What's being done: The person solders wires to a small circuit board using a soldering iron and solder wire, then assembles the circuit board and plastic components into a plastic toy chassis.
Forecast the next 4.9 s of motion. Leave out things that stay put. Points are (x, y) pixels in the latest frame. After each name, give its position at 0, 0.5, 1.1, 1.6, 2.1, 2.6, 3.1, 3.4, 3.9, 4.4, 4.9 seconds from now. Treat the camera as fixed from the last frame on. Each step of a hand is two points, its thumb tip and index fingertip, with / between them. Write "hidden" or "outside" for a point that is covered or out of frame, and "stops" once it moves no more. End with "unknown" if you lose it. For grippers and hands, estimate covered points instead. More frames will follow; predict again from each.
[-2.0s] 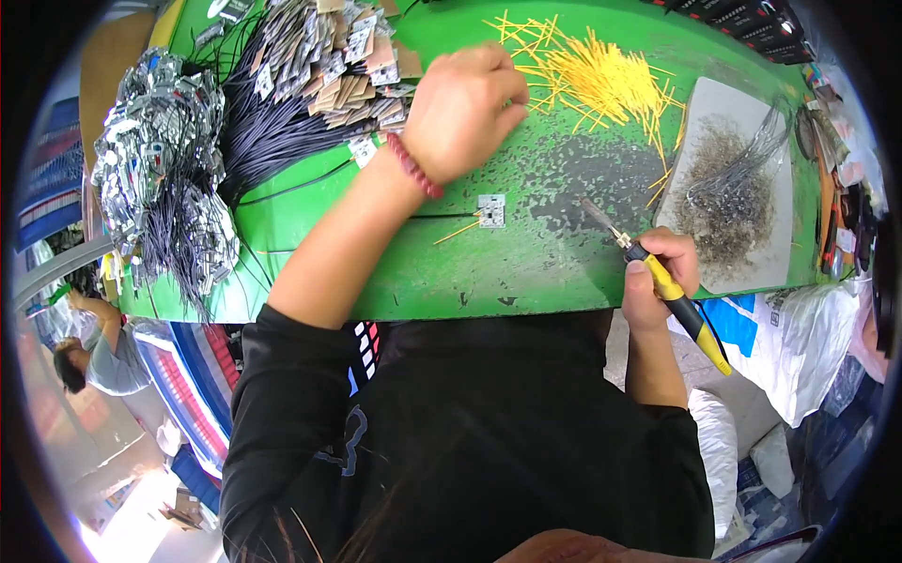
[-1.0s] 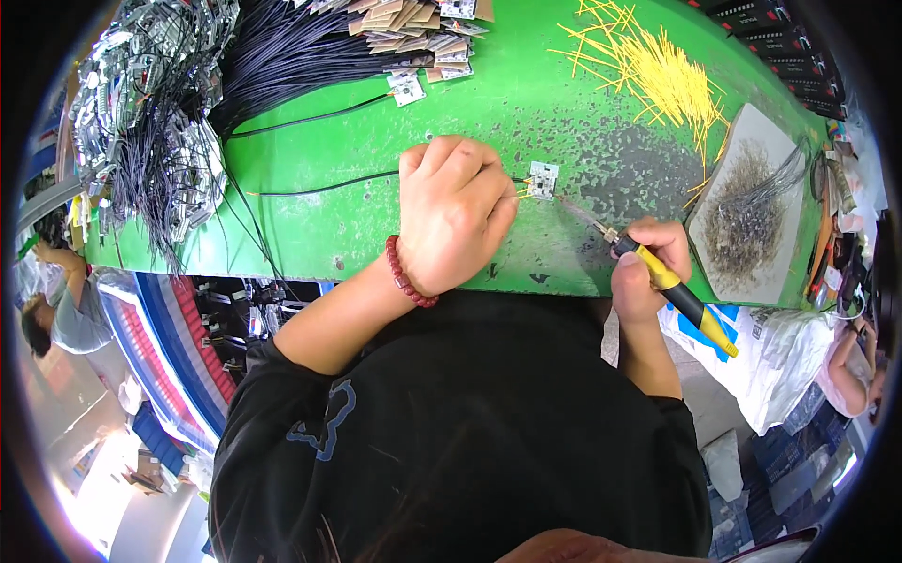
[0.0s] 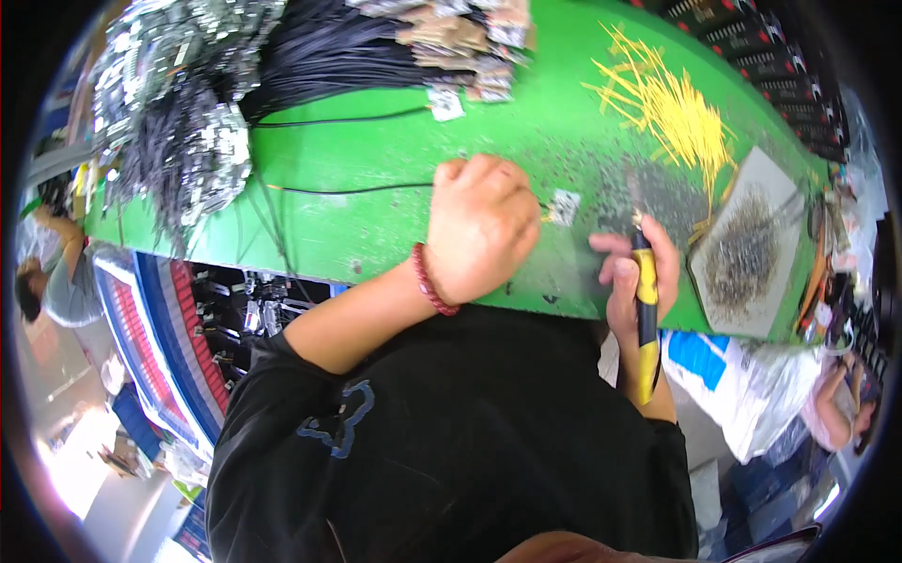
yellow and black soldering iron: (645, 281) (638, 254) (630, 249) (630, 252) (626, 258) (647, 251) hidden (830, 333) (717, 265) (626, 237) (619, 278)
bunch of silver strips with black wires: hidden hidden hidden hidden hidden hidden hidden (794, 111) (450, 7) (331, 142) (328, 151)
short yellow wire: (544, 208) (525, 222) stops
left hand: (524, 218)/(526, 217) (380, 176)/(371, 165) (128, 42)/(124, 48) (161, 40)/(150, 44) unknown
right hand: (618, 260)/(635, 223) (614, 225)/(621, 196) (606, 225)/(611, 206) (603, 220)/(608, 204) (600, 222)/(605, 205) (625, 218)/(632, 191) unknown

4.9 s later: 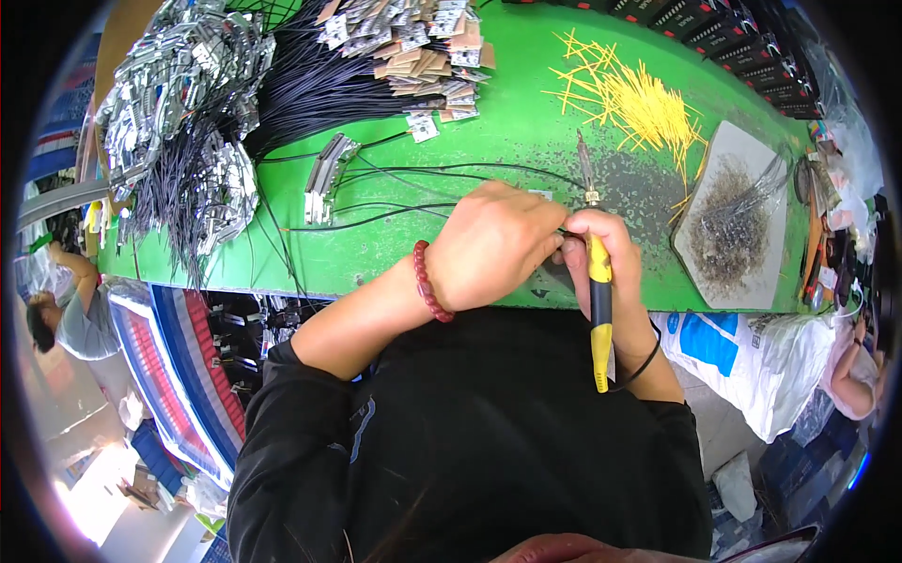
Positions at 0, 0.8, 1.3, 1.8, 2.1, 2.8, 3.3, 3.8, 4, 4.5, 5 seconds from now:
yellow and black soldering iron: (599, 263) (596, 231) (581, 209) (564, 202) (598, 216) (601, 241) (611, 254) (675, 273) (723, 322) (744, 312) (741, 306)
bunch of silver strips with black wires: (326, 177) (262, 182) (272, 182) (271, 181) (274, 181) (299, 190) (301, 189) (302, 189) (325, 185) (346, 181) (344, 181)
left hand: (544, 241)/(554, 222) (424, 132)/(427, 125) (467, 188)/(469, 181) (469, 188)/(470, 180) (472, 204)/(474, 198) (533, 222)/(532, 216) (536, 221)/(536, 216) (530, 216)/(531, 211) (527, 219)/(532, 213) (519, 216)/(521, 211) (519, 214)/(520, 211)
right hand: (562, 241)/(568, 220) (567, 217)/(572, 191) (527, 209)/(547, 167) (517, 201)/(530, 166) (546, 195)/(564, 165) (560, 222)/(580, 194) (566, 225)/(589, 200) (667, 269)/(653, 218) (721, 304)/(709, 271) (739, 286)/(743, 278) (736, 280)/(741, 273)

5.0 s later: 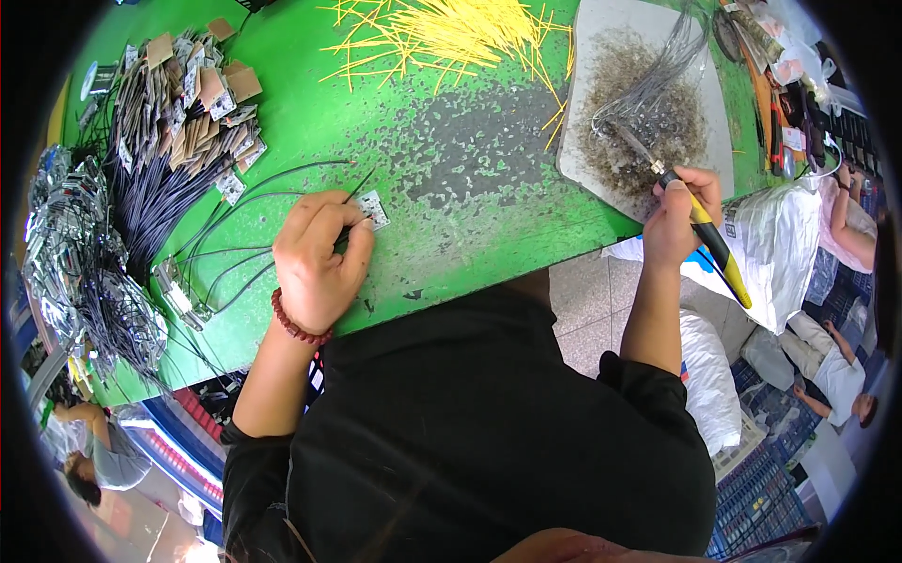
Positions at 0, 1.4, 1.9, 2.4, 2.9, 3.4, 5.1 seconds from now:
yellow and black soldering iron: (691, 211) (529, 235) (524, 234) (533, 235) (524, 233) (535, 236) (439, 210)
left hand: (358, 222)/(354, 220) (372, 211)/(364, 212) (371, 211)/(363, 213) (370, 211)/(363, 212) (366, 206)/(359, 211) (364, 205)/(359, 209) (373, 211)/(364, 206)
right hand: (674, 181)/(678, 170) (480, 231)/(498, 206) (477, 232)/(489, 210) (483, 231)/(500, 208) (472, 230)/(490, 205) (490, 229)/(505, 204) (401, 195)/(372, 173)

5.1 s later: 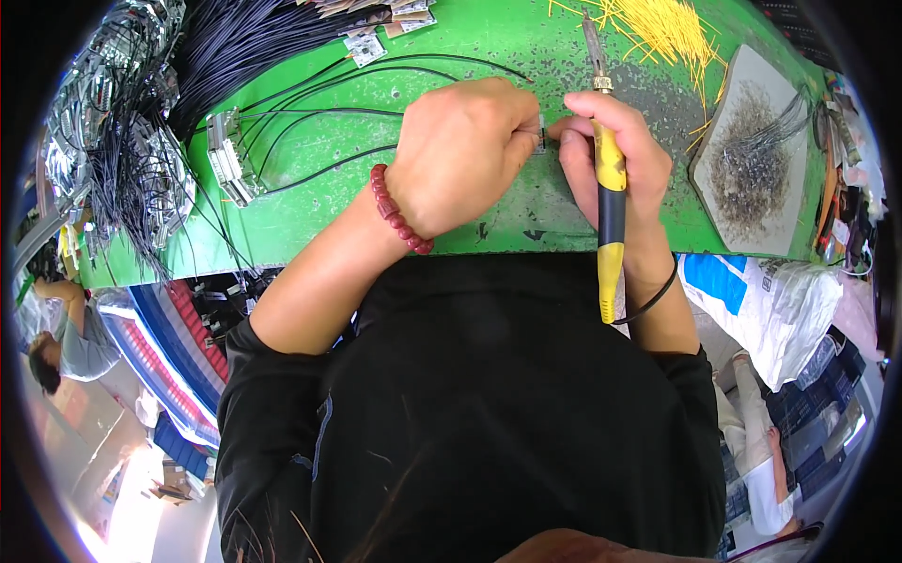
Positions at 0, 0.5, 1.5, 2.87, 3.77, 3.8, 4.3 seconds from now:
yellow and black soldering iron: (610, 162) (604, 156) (670, 209) (667, 210) (675, 214) (675, 214) (667, 195)
left hand: (528, 134)/(520, 126) (526, 132)/(517, 126) (516, 122)/(504, 124) (526, 122)/(506, 113) (527, 121)/(502, 114) (527, 120)/(501, 113) (458, 77)/(455, 64)
right hand: (565, 131)/(569, 97) (559, 136)/(564, 97) (632, 185)/(643, 169) (630, 187)/(642, 171) (642, 192)/(654, 175) (643, 190)/(655, 174) (639, 167)/(654, 136)

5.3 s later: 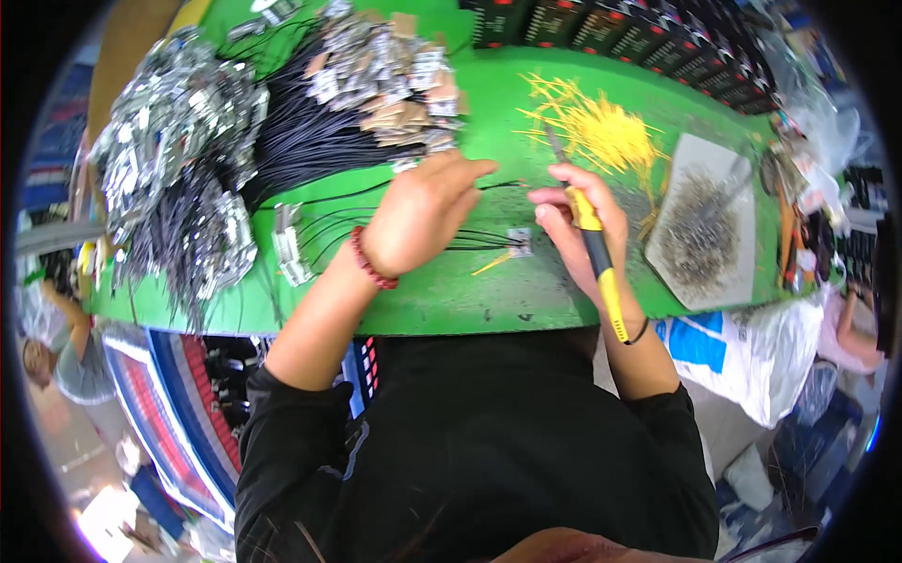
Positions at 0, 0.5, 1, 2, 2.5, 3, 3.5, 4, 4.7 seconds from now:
yellow and black soldering iron: (588, 220) (579, 207) (584, 230) (602, 261) (596, 253) (589, 246) (597, 262) (593, 256) (579, 248)
left hand: (467, 195)/(492, 167) (484, 208)/(503, 188) (509, 219)/(511, 206) (509, 234)/(508, 228) (516, 241)/(513, 239) (516, 243)/(514, 239) (514, 242)/(510, 239) (514, 247)/(507, 247) (507, 252)/(503, 250)
right hand: (540, 211)/(551, 172) (525, 196)/(547, 157) (530, 215)/(554, 175) (569, 232)/(576, 202) (557, 228)/(568, 197) (536, 240)/(548, 202) (546, 240)/(562, 207) (547, 238)/(556, 206) (544, 239)/(536, 216)

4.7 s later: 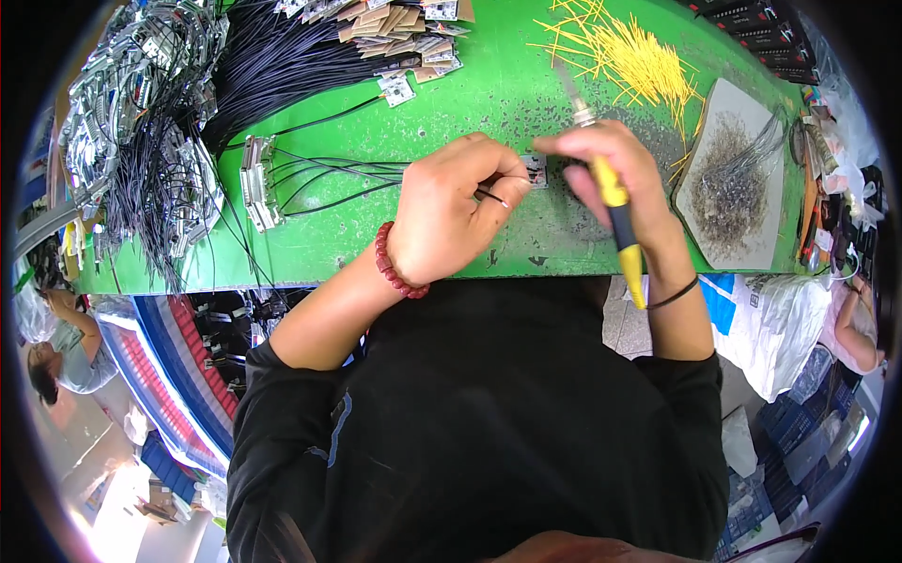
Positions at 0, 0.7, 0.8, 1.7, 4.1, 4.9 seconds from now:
yellow and black soldering iron: (609, 186) (607, 206) (688, 231) (746, 264) (650, 246) (655, 239)
bunch of silver strips with black wires: (259, 183) (275, 172) (280, 171) (313, 161) (285, 171) (286, 171)
left hand: (519, 183)/(515, 180) (533, 178)/(534, 175) (531, 181)/(534, 178) stops
right hand: (565, 170)/(558, 142) (577, 192)/(588, 149) (660, 211)/(670, 161) (738, 237)/(742, 231) (612, 228)/(626, 215) (622, 222)/(638, 204)

